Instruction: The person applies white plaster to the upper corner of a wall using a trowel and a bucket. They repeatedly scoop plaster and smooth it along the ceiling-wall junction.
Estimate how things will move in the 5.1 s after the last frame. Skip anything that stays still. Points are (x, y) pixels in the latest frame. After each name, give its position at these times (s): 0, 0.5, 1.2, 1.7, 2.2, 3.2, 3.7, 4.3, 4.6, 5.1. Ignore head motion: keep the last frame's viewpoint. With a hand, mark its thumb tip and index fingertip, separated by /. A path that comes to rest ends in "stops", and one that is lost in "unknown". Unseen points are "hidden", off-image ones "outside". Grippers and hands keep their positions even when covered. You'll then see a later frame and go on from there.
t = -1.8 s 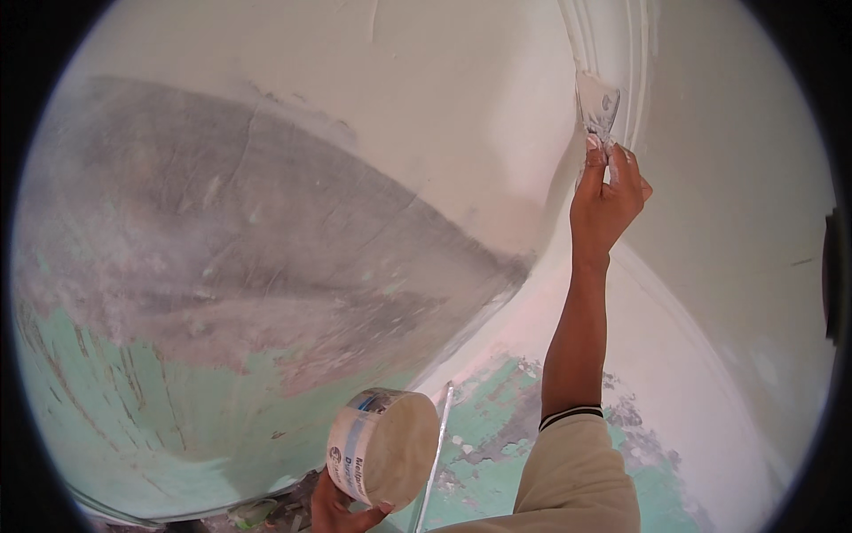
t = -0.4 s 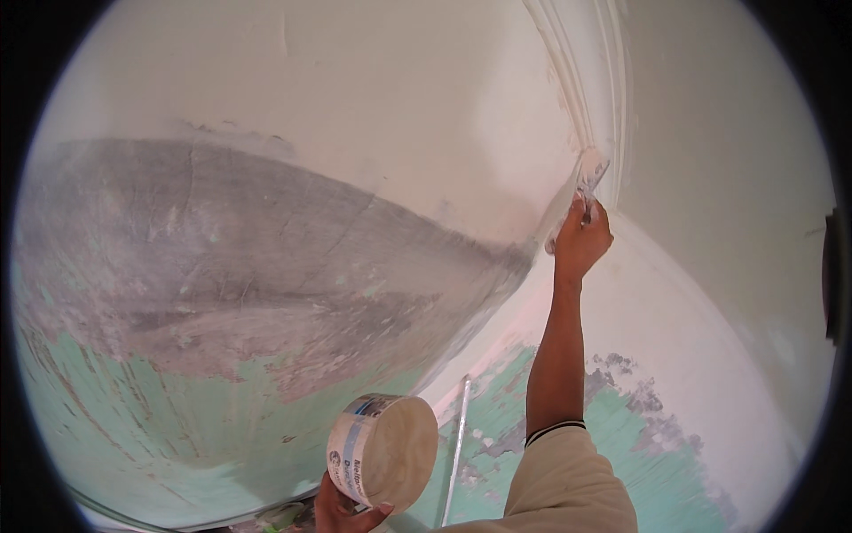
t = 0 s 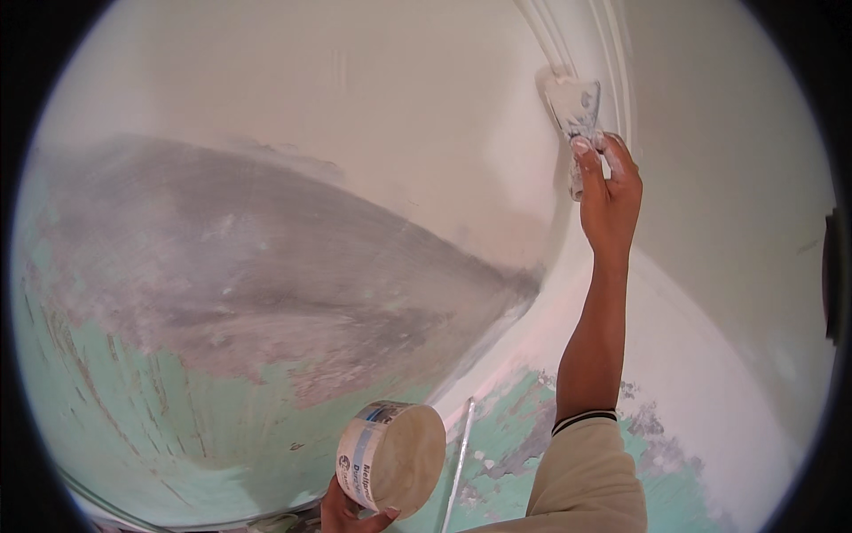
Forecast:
plaster-covered putty knife: (576, 123) (601, 147) (590, 138) (565, 119) (558, 114) (553, 102) (587, 132) (569, 78) (592, 163) (559, 89)
right hand: (584, 150)/(583, 147) (597, 169)/(605, 161) (587, 161)/(592, 157) (556, 149)/(563, 146) (549, 151)/(557, 145) (561, 127)/(560, 124) (587, 154)/(596, 142) (572, 115)/(582, 110) (591, 182)/(595, 178) (551, 118)/(560, 114)

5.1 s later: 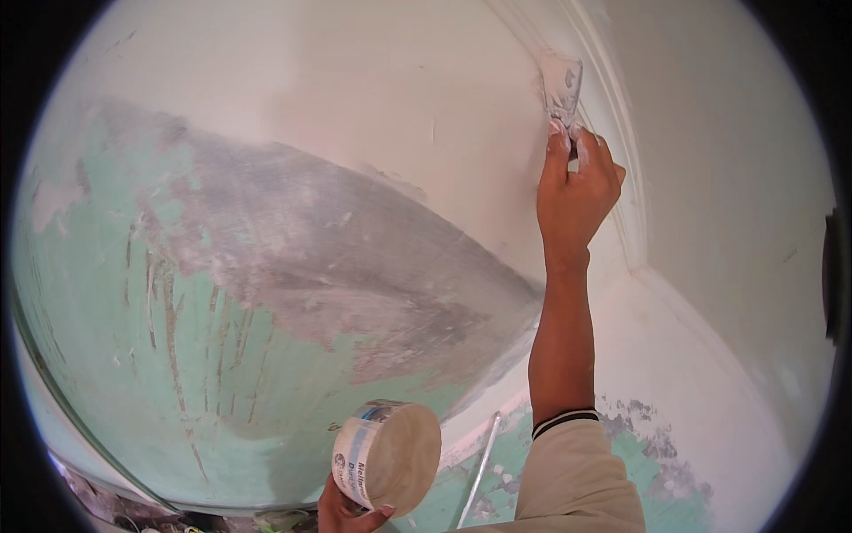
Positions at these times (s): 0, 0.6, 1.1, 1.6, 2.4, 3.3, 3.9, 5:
plaster-covered putty knife: (562, 107) (611, 197) (593, 112) (609, 146) (595, 164) (567, 152) (593, 172) (544, 109)
left hand: (394, 507)/(358, 463) (390, 504)/(354, 460) (397, 506)/(361, 463) (399, 509)/(357, 463) (392, 505)/(354, 463) (394, 503)/(358, 461) (386, 505)/(340, 457) (385, 503)/(342, 456)
right hand: (555, 135)/(564, 131) (598, 213)/(600, 210) (599, 136)/(605, 131) (606, 163)/(614, 159) (584, 190)/(590, 186) (557, 178)/(566, 173) (575, 193)/(585, 187) (545, 137)/(555, 135)

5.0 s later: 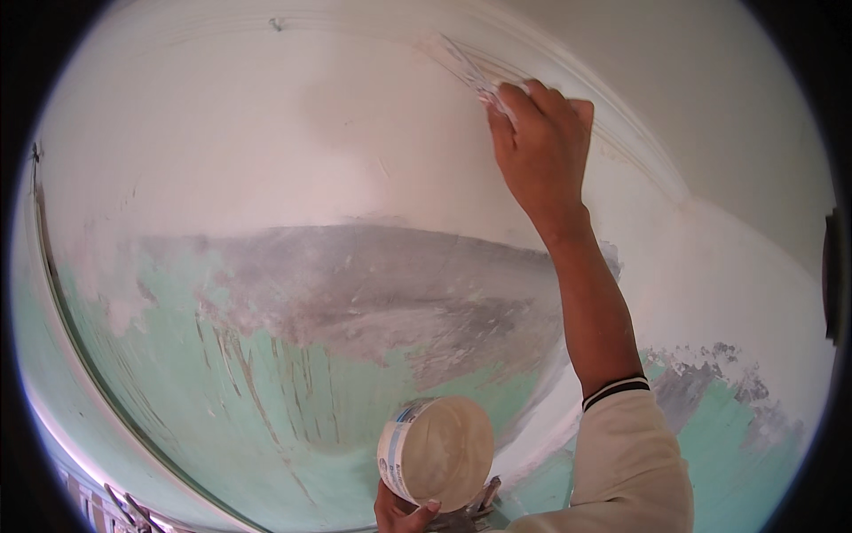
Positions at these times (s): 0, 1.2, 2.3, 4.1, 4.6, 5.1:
plaster-covered putty knife: (479, 83) (573, 121) (627, 158) hidden (306, 413) outside
white plastic plaster tub: (437, 453) (428, 457) (463, 441) (444, 484) (433, 521) outside
left hand: (438, 500)/(406, 461) (437, 502)/(397, 465) (471, 479)/(435, 449) (489, 522)/(418, 496) outside/(393, 532) outside
right hand: (495, 108)/(501, 102) (567, 144)/(571, 130) (624, 181)/(622, 153) unknown

